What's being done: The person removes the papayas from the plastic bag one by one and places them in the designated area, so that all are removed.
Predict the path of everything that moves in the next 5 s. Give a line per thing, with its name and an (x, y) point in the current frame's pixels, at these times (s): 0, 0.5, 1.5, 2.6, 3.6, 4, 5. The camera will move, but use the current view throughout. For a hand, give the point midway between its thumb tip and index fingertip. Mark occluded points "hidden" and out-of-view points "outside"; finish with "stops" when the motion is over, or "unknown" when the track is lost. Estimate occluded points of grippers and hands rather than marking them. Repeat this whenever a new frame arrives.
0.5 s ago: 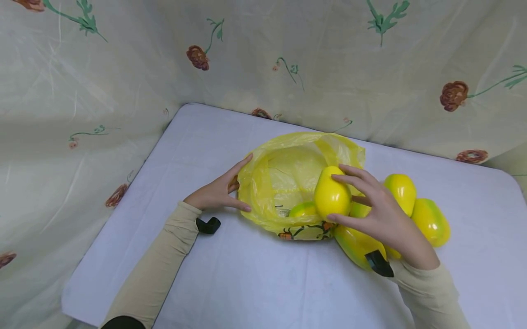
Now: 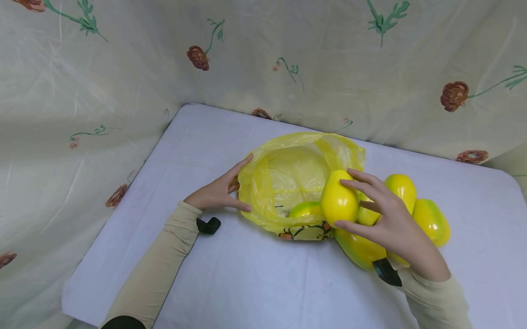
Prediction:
yellow papaya: (340, 199) (350, 209) (372, 227) (395, 245) (405, 271) (403, 280) (401, 284)
right hand: (339, 200) (348, 209) (369, 227) (390, 240) (398, 266) (395, 273) (389, 276)

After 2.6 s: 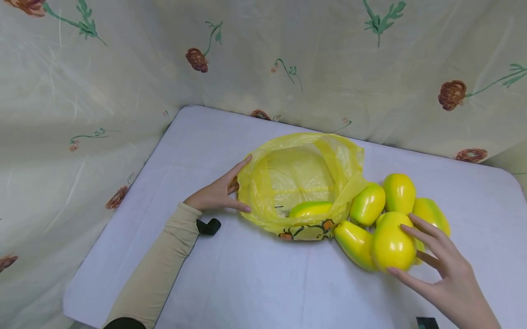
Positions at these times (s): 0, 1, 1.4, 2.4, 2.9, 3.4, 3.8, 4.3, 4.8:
yellow papaya: (394, 244) (404, 270) (403, 279) (400, 283) stops
right hand: (389, 239) (397, 265) (395, 273) (389, 276) (392, 276) (394, 275) (409, 268) (412, 251) (399, 236)

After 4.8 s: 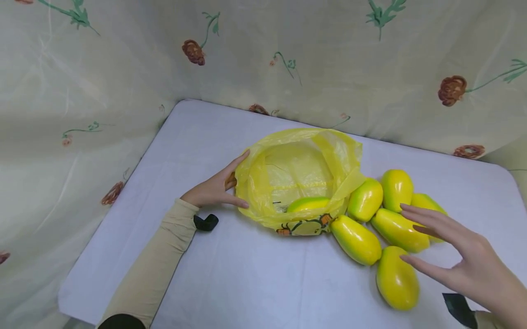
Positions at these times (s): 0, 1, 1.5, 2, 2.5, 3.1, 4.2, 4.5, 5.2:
yellow papaya with green streak: (310, 207) (310, 207) (310, 207) (310, 207) (305, 206) (304, 199) (308, 189) (311, 186) (326, 178)
right hand: (397, 232) (356, 205) (334, 192) (316, 192) (306, 203) (301, 198) (307, 188) (311, 185) (330, 177)

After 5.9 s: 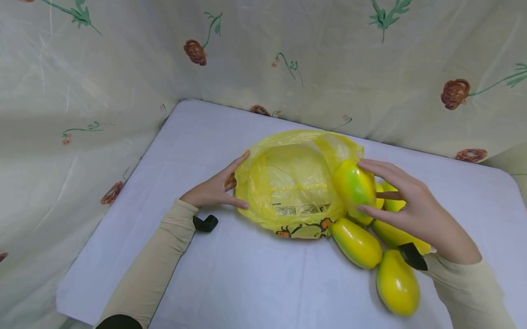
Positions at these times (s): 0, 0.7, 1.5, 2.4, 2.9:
yellow papaya with green streak: (355, 189) (381, 200) (407, 222) (443, 251) (450, 263)
right hand: (359, 186) (384, 200) (408, 216) (447, 241) (453, 249)

